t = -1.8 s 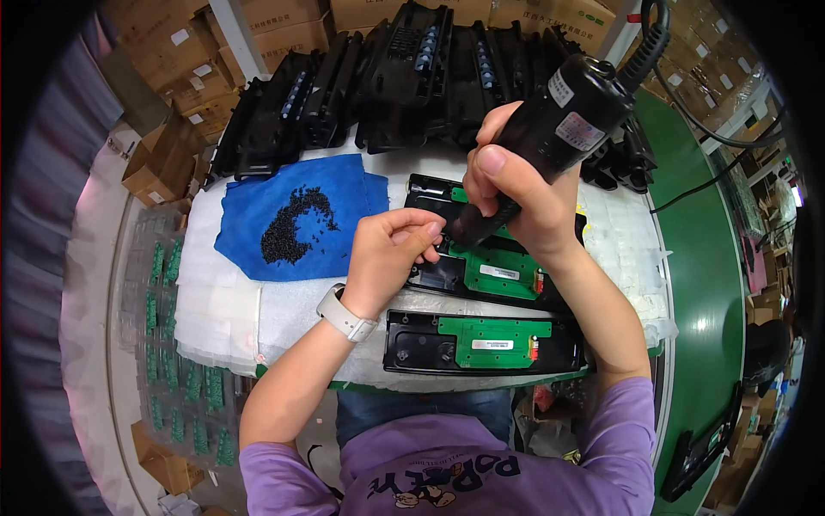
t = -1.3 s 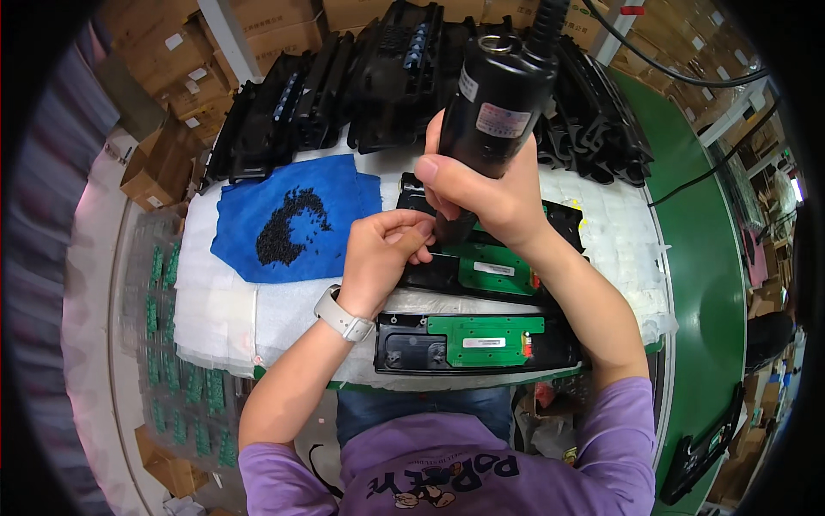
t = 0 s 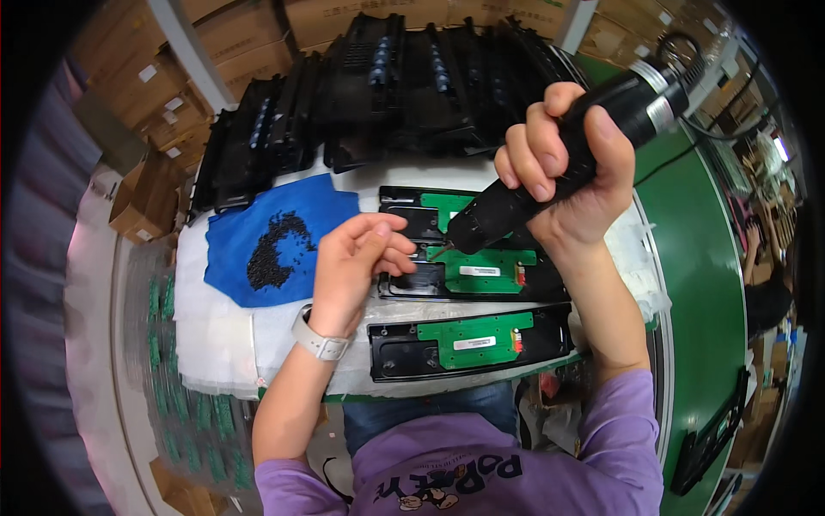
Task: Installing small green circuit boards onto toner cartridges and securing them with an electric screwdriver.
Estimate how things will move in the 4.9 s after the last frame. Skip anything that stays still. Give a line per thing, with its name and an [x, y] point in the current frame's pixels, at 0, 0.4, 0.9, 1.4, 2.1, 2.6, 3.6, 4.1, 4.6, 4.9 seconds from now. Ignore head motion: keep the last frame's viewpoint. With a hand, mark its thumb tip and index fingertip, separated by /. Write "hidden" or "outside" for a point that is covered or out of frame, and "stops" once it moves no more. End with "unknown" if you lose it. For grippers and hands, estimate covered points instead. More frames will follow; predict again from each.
black electric screwdriver: [567, 157] [625, 175] [620, 173] [607, 187] [615, 255] [598, 256] [602, 280] [613, 316] [565, 273] [537, 255]
left hand: [388, 225]/[404, 226] [388, 228]/[401, 229] [393, 238]/[402, 235] [404, 244]/[412, 235] [452, 301]/[461, 287] [444, 291]/[448, 278] [461, 319]/[466, 306] [467, 337]/[472, 326] [447, 310]/[432, 299] [441, 323]/[429, 311]
right hand: [609, 112]/[569, 104] [601, 166]/[586, 162] [589, 172]/[582, 173] [566, 197]/[567, 188] [680, 217]/[650, 196] [680, 222]/[655, 199] [677, 231]/[648, 223] [688, 275]/[661, 269] [545, 250]/[523, 229] [489, 251]/[492, 246]

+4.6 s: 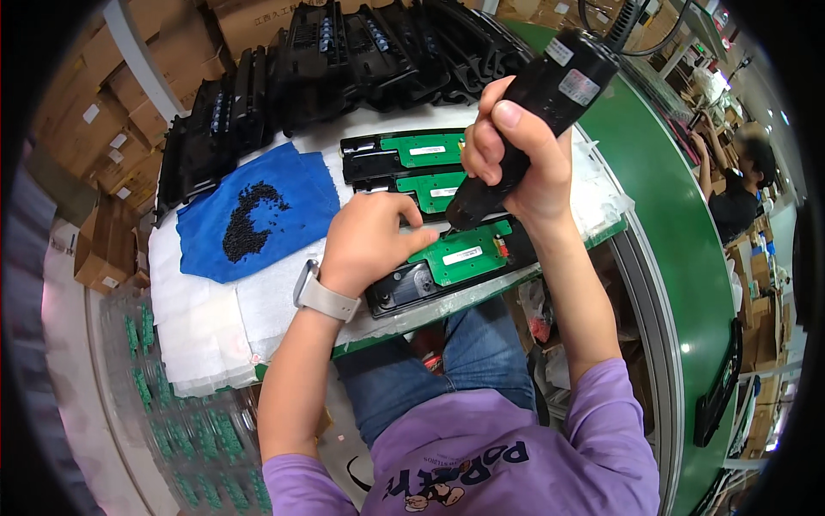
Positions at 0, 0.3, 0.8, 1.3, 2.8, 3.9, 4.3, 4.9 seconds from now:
black electric screwdriver: [526, 126] [499, 116] [481, 114] [564, 130] [568, 143] [558, 118] [542, 115] [628, 143]
black toner cartridge housing with green circuit board: [454, 263] [455, 260] [456, 261] [474, 233] stops
left hand: [428, 232]/[411, 227] [426, 249]/[411, 241] [424, 250]/[410, 245] [386, 164]/[417, 180] [437, 216]/[442, 203] [468, 291]/[463, 242] [467, 291]/[461, 249] [482, 263]/[466, 215]
right hand: [504, 107]/[481, 104] [459, 115]/[459, 124] [432, 150]/[438, 154] [615, 116]/[579, 91] [621, 106]/[597, 91] [529, 112]/[513, 111] [498, 134]/[498, 132] [680, 136]/[640, 110]

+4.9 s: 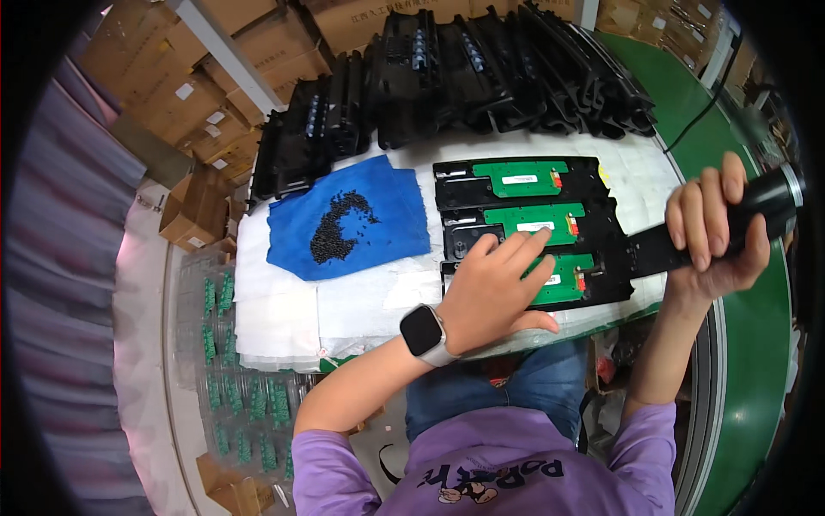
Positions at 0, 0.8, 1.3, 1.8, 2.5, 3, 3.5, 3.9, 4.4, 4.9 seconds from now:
black electric screwdriver: [715, 226] [703, 246] [688, 218] [641, 193] [633, 202] [635, 205] [644, 186] [618, 176] [602, 170] [638, 188]
left hand: [553, 311]/[547, 261] [331, 199]/[329, 197] [394, 193]/[400, 201] [471, 246]/[478, 238] [476, 260]/[480, 248] [477, 264]/[480, 253] [481, 264]/[485, 254] [477, 257]/[483, 247] stops
right hand: [767, 230]/[734, 188] [751, 273]/[719, 216] [730, 210]/[697, 168] [709, 172]/[672, 128] [699, 187]/[660, 144] [693, 195]/[657, 157] [643, 164]/[611, 150] [562, 189]/[561, 176] [532, 198]/[545, 188] [602, 191]/[582, 169]

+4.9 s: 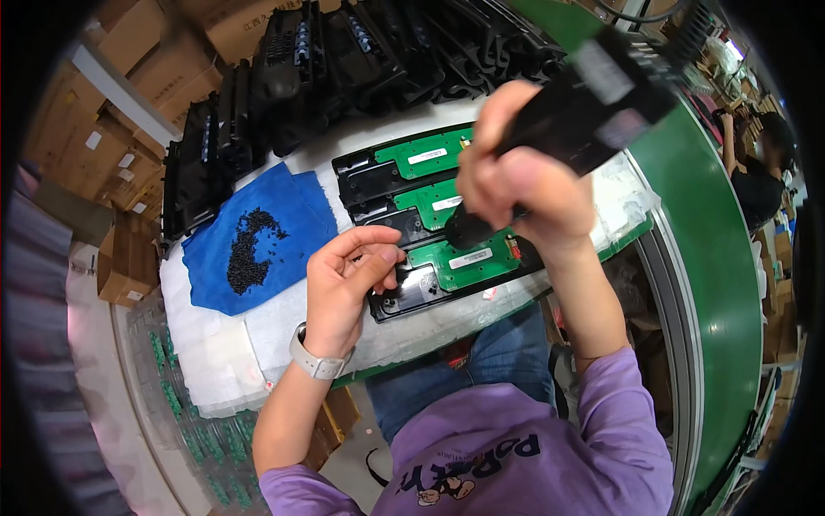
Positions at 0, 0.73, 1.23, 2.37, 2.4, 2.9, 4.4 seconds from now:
black electric screwdriver: [557, 139] [550, 163] [519, 138] [414, 119] [418, 121] [504, 128] [531, 158]
left hand: [392, 250]/[397, 236] [406, 271]/[407, 256] [399, 269]/[396, 247] [376, 238]/[377, 235] [380, 240]/[379, 235] [375, 238]/[385, 254] [359, 239]/[378, 230]
right hand: [511, 152]/[483, 131] [595, 103]/[559, 98] [547, 65]/[515, 76] [356, 183]/[380, 183] [357, 182]/[381, 183] [512, 129]/[452, 113] [457, 218]/[452, 175]

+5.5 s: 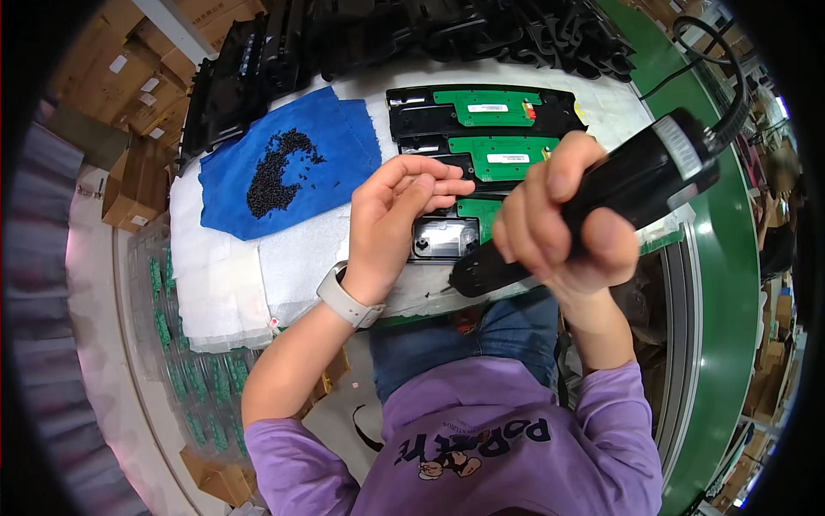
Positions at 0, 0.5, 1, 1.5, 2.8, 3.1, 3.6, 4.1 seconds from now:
black electric screwdriver: [586, 204] [647, 197] [663, 190] [670, 188] [668, 151] [666, 172] [653, 172] [671, 186]
left hand: [425, 172]/[443, 170] [459, 214]/[472, 215] [466, 243]/[464, 240] [469, 251]/[460, 243] [426, 179]/[447, 177] [408, 164]/[445, 158] [447, 195]/[460, 197] [447, 197]/[455, 205]
right hand: [615, 225]/[560, 178] [712, 189]/[684, 146] [720, 187]/[693, 142] [693, 187]/[665, 139] [607, 163]/[609, 143] [671, 208]/[638, 138] [703, 181]/[679, 131] [719, 198]/[701, 149]

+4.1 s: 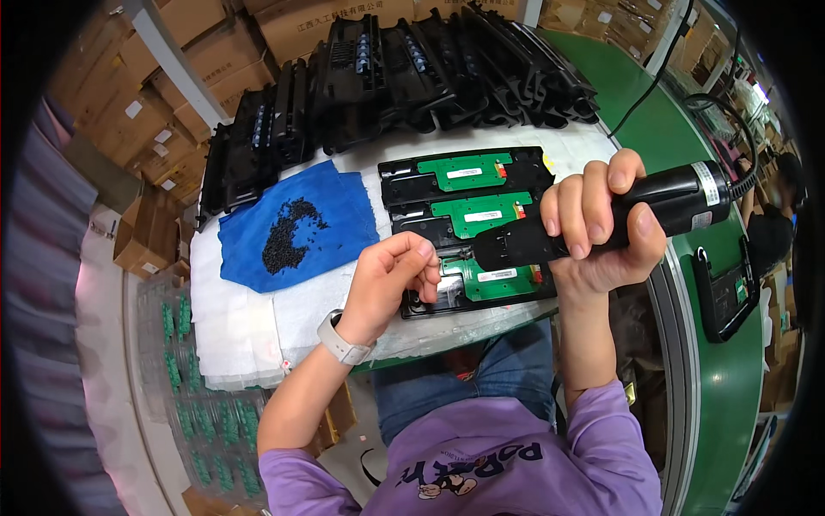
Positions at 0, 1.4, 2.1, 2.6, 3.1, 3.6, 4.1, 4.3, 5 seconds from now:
black electric screwdriver: [599, 217] [622, 215] [591, 241] [660, 302] [662, 284] [653, 255] [628, 239] [620, 239] [654, 209]
left hand: [431, 253]/[438, 259] [468, 317]/[478, 278] [469, 309]/[472, 278] [296, 223]/[287, 223] [276, 213]/[271, 216] [403, 245]/[401, 238] [466, 276]/[464, 274] [469, 284]/[470, 281] [274, 241]/[262, 243]
right hand: [647, 214]/[623, 178] [588, 223]/[575, 201] [527, 258]/[545, 239] [685, 338]/[668, 283] [685, 310]/[664, 270] [718, 260]/[687, 221] [696, 236]/[660, 194] [693, 233]/[656, 191] [640, 201]/[621, 184]

